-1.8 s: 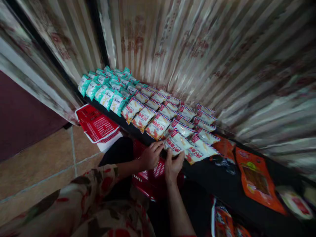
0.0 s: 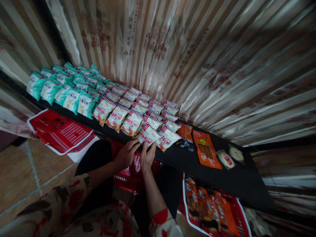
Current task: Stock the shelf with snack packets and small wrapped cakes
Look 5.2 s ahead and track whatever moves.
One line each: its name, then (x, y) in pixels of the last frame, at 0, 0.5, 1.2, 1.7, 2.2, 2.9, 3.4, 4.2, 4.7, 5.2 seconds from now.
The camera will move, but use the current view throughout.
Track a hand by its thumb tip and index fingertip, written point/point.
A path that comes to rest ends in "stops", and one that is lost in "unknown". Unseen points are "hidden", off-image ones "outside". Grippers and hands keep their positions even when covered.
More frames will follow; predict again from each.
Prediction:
left hand: (134, 152)/(141, 145) (135, 153)/(143, 145) (133, 152)/(141, 145) (134, 152)/(142, 145) (136, 152)/(144, 144) (140, 153)/(147, 146) (135, 150)/(137, 140) (140, 139)/(142, 129) (144, 143)/(150, 136) (145, 111)/(149, 107)
right hand: (147, 143)/(153, 139) (147, 143)/(153, 138) (149, 143)/(152, 136) (148, 144)/(155, 138) (149, 144)/(152, 138) (150, 145)/(154, 138) (148, 144)/(153, 139) (147, 142)/(151, 139) (152, 144)/(158, 136) (173, 120)/(168, 119)

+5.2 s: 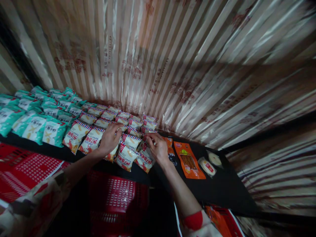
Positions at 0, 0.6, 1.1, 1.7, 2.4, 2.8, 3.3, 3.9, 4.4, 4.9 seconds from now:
left hand: (120, 131)/(124, 127) (131, 120)/(131, 122) (130, 121)/(131, 122) (129, 118)/(131, 118) (131, 126)/(132, 129) (130, 125)/(132, 128) (130, 124)/(132, 126) (128, 135)/(130, 135) (127, 133)/(128, 136) (126, 133)/(127, 134)
right hand: (148, 137)/(144, 136) (141, 123)/(138, 121) (139, 122)/(139, 123) (139, 120)/(139, 119) (140, 120)/(139, 120) (141, 122)/(138, 122) (140, 129)/(138, 128) (140, 128)/(138, 127) (140, 129)/(138, 128) (143, 134)/(142, 131)

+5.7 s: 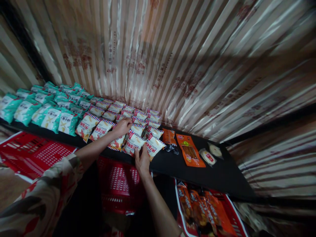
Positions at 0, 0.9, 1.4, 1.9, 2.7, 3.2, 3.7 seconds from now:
left hand: (130, 124)/(132, 125) (118, 150)/(119, 141) (124, 157)/(128, 148) (132, 157)/(137, 149) stops
right hand: (137, 149)/(142, 142) (137, 148)/(140, 142) (137, 148)/(140, 142) (142, 153)/(143, 147) (157, 154)/(161, 147) (152, 155)/(158, 148) (155, 148)/(160, 143)

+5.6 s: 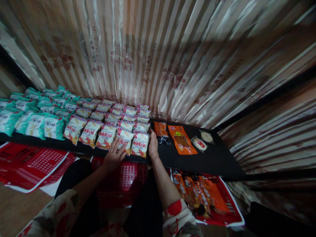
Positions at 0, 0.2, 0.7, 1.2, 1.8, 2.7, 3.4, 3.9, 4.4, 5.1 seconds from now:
left hand: (124, 152)/(127, 144) (124, 153)/(127, 144) (124, 153)/(128, 145) (115, 164)/(116, 154) (110, 160)/(110, 149) (127, 157)/(131, 148) (127, 154)/(130, 144) (132, 155)/(137, 146) stops

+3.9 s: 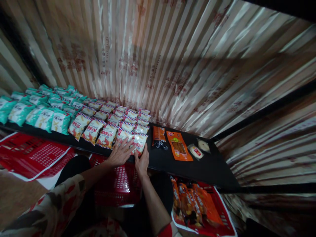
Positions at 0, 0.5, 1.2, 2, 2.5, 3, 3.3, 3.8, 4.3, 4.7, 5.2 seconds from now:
right hand: (136, 151)/(146, 144) (137, 151)/(146, 144) (139, 120)/(136, 119) (131, 117)/(131, 109) (130, 116)/(130, 110) (128, 117)/(127, 116) (129, 120)/(128, 118) (129, 118)/(129, 118) (126, 119)/(126, 119) (127, 123)/(126, 125) (126, 122)/(126, 125)

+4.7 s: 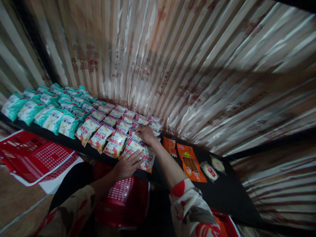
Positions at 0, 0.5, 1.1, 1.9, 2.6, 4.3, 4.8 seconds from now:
right hand: (136, 133)/(135, 134) (136, 132)/(136, 134) (136, 132)/(135, 133) (157, 148)/(158, 141) (163, 140)/(159, 135) (167, 130)/(158, 127) unknown

